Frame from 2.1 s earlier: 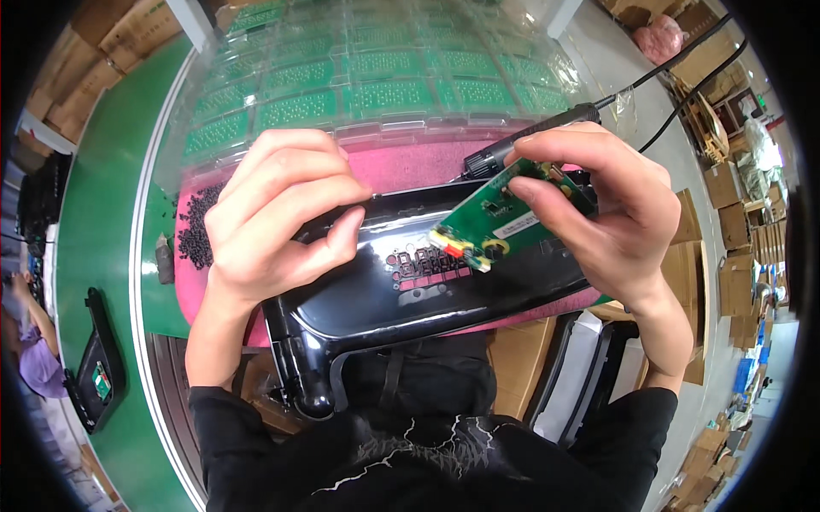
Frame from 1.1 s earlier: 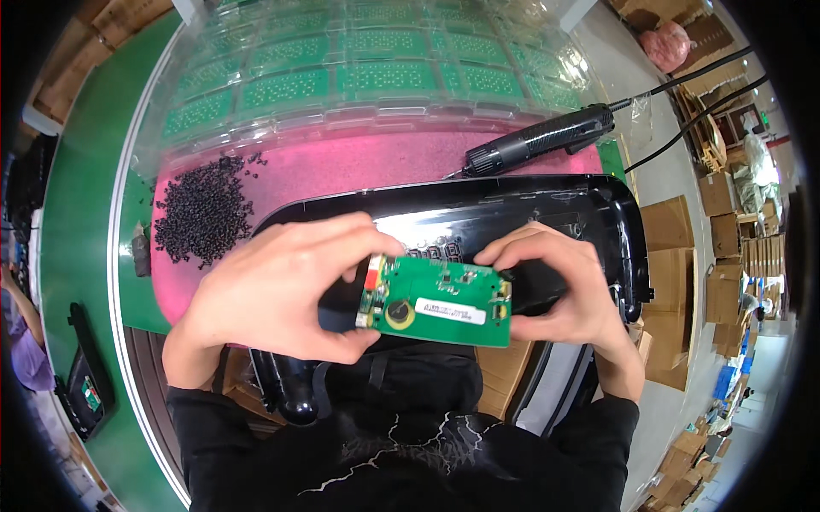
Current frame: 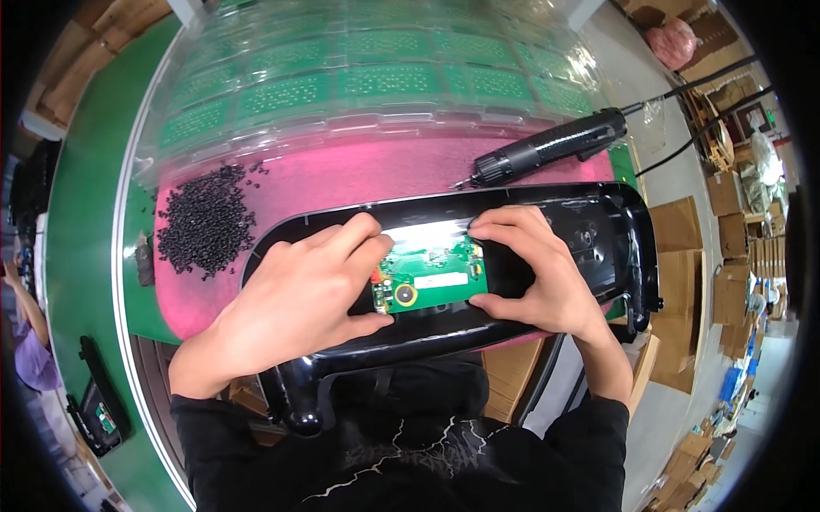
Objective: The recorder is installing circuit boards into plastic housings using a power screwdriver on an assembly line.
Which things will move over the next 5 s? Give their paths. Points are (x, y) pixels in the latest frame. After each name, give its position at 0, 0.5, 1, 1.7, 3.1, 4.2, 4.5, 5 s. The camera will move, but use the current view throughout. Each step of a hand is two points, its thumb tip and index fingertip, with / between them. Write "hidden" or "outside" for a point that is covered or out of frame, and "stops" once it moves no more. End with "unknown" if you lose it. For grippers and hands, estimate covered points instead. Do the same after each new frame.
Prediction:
black power screwdriver: (548, 147) (548, 147) (556, 142) (583, 214) (496, 453) (567, 265) (544, 327) (509, 318)
left hand: (375, 319)/(384, 248) (389, 312)/(395, 245) (276, 177)/(268, 163) (363, 229)/(370, 213) (380, 263)/(401, 247) (386, 298)/(380, 280) (401, 296)/(393, 279) (397, 284)/(393, 251)
right hand: (485, 298)/(481, 235) (502, 296)/(498, 227) (605, 123)/(615, 96) (717, 190)/(638, 113) outside/(647, 468) (591, 310)/(521, 200) (691, 394)/(631, 283) (705, 422)/(656, 290)

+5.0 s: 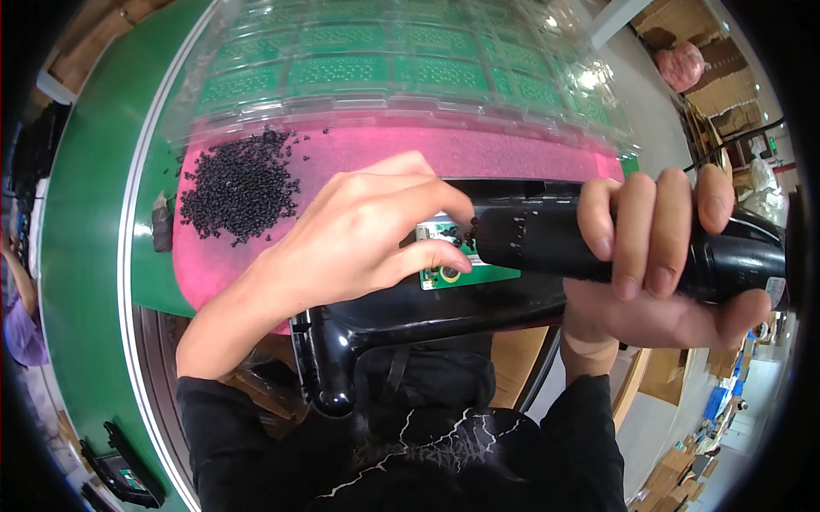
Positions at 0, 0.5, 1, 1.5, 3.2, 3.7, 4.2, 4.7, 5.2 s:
black power screwdriver: (621, 241) (594, 223) (575, 197) (615, 251) (590, 281) (571, 261) (640, 287) (668, 256) (651, 246)
left hand: (450, 253)/(448, 217) (407, 150)/(398, 152) (417, 201)/(424, 185) (428, 243)/(430, 222) (450, 214)/(434, 196) (434, 247)/(427, 229) (449, 274)/(443, 247) (429, 304)/(415, 145) (382, 170)/(371, 136)
right hand: (765, 325)/(718, 213) (702, 261)/(561, 160) (583, 241)/(509, 166) (724, 390)/(661, 213) (658, 411)/(561, 242) (604, 355)/(506, 240) (748, 398)/(708, 260) (722, 335)/(638, 214) (723, 298)/(633, 213)

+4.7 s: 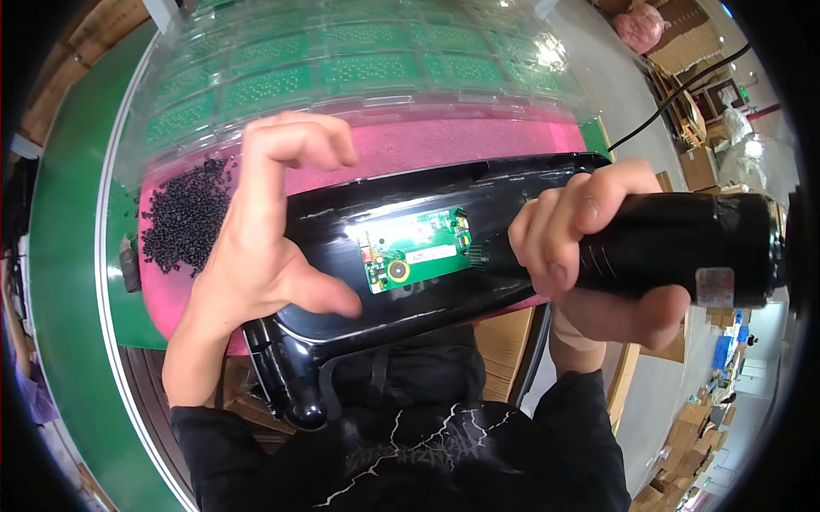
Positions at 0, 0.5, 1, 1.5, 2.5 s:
black power screwdriver: (630, 246) (613, 229) (611, 241) (614, 224) (616, 230)
left hand: (370, 314)/(330, 151) (309, 181)/(286, 150) (332, 193)/(323, 158) (343, 198)/(334, 156) outside
right hand: (702, 343)/(593, 194) (706, 289)/(590, 191) (691, 296)/(583, 202) (693, 266)/(577, 178) (553, 284)/(520, 192)

